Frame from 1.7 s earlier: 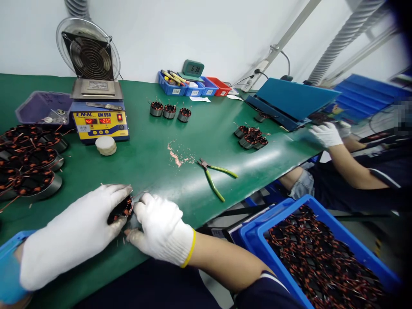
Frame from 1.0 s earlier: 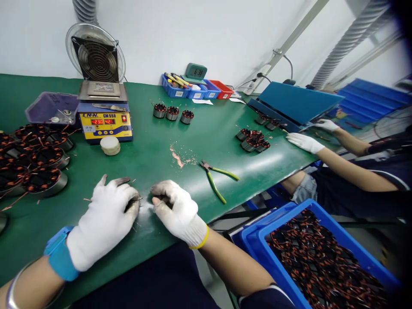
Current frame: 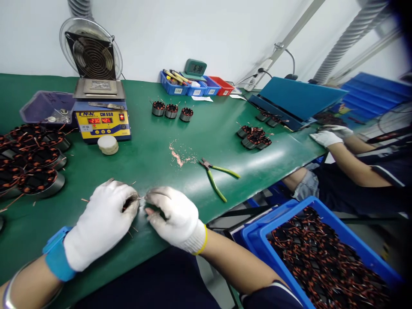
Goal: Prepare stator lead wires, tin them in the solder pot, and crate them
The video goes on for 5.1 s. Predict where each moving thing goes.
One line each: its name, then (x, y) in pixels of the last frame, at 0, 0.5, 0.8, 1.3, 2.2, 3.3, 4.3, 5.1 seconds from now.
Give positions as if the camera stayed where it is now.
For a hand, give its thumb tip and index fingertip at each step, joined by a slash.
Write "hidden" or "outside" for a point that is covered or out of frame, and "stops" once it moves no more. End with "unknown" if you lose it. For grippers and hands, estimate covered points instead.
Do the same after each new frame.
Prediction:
left hand: (136, 199)/(134, 204) (138, 203)/(137, 209) (138, 202)/(135, 211) (138, 205)/(136, 215) (139, 205)/(138, 214) (140, 203)/(143, 203) (139, 198)/(139, 202) (139, 200)/(137, 206)
right hand: (149, 208)/(143, 200) (145, 206)/(143, 208) (148, 207)/(140, 203) (147, 212)/(143, 207) (147, 207)/(146, 212) (147, 205)/(146, 207) (149, 219)/(146, 208) (148, 206)/(139, 200)

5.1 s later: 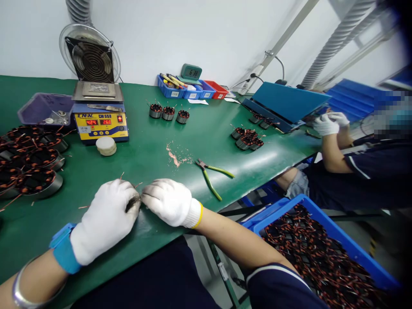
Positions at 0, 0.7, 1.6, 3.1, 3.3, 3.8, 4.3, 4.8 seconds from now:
green-handled cutting pliers: (210, 173) (210, 173) (210, 173) (210, 173) (210, 173) (209, 174) (206, 167) (158, 230)
left hand: (137, 199)/(135, 206) (135, 200)/(135, 208) (135, 202)/(134, 211) (135, 201)/(136, 207) (134, 197)/(135, 199) (134, 195)/(135, 197) stops
right hand: (146, 205)/(137, 200) (147, 205)/(142, 200) (142, 201)/(142, 208) (146, 202)/(146, 206) (189, 183)/(193, 162) (216, 187)/(217, 174) (209, 172)/(210, 161) (158, 246)/(148, 224)

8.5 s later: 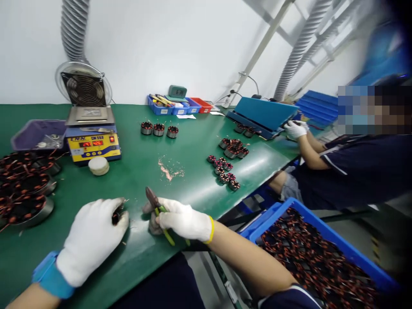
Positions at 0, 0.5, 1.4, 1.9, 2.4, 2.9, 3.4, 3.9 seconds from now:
ring stator with copper windings: (116, 216) (116, 217) (101, 230) (104, 231) (107, 228) (107, 229) (108, 228) (114, 228)
green-handled cutting pliers: (161, 213) (153, 225) (157, 220) (149, 230) (148, 229) (148, 227) (139, 213) (172, 193)
left hand: (122, 211)/(122, 203) (123, 212)/(124, 206) (115, 209)/(106, 206) (114, 210)/(109, 218) (124, 211)/(125, 216) (125, 210)/(128, 211) (126, 211)/(127, 212) (116, 237)/(112, 223)
right hand: (159, 224)/(146, 214) (141, 232)/(135, 225) (148, 225)/(139, 212) (140, 233)/(130, 225) (139, 233)/(130, 224) (138, 231)/(131, 227) (135, 219)/(140, 217) (161, 204)/(167, 189)

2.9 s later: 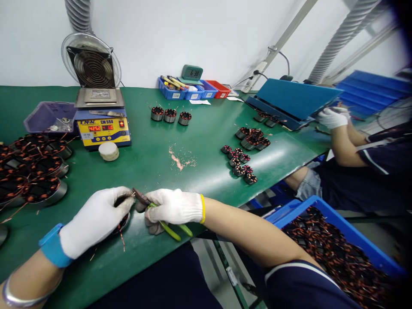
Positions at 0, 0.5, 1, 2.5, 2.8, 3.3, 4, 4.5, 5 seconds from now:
ring stator with copper windings: (118, 214) (118, 212) (124, 213) (123, 192) stops
green-handled cutting pliers: (156, 213) (147, 200) (180, 183) (185, 189) stops
flat metal solder scraper: (104, 114) (104, 114) (104, 114) (104, 114) (100, 118) (105, 92) (104, 92) (107, 84) (102, 88)
left hand: (135, 197)/(138, 198) (136, 198)/(137, 198) (126, 222)/(122, 208) (91, 169)/(89, 159) (92, 169)/(90, 160) (97, 163)/(94, 157) stops
right hand: (148, 218)/(141, 214) (145, 205)/(149, 204) (171, 192)/(177, 178) (93, 146)/(103, 128) (112, 125)/(108, 117) (116, 94)/(113, 91) (115, 93)/(113, 90) (114, 85)/(114, 81) (102, 84)/(104, 77)

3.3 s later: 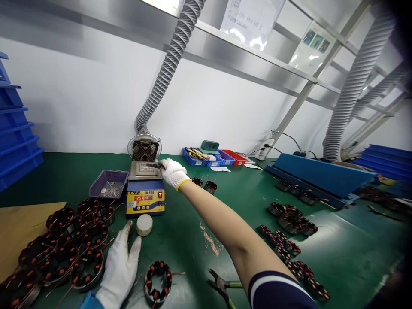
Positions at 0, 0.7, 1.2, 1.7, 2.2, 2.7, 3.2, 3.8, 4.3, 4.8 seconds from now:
right hand: (162, 168)/(159, 164) (161, 167)/(158, 164) (161, 161)/(161, 157) (153, 160)/(155, 155) (157, 162)/(157, 156) (161, 163)/(162, 161) (158, 163)/(156, 161) (160, 167)/(155, 163) (158, 164)/(155, 161) (158, 169)/(154, 165)

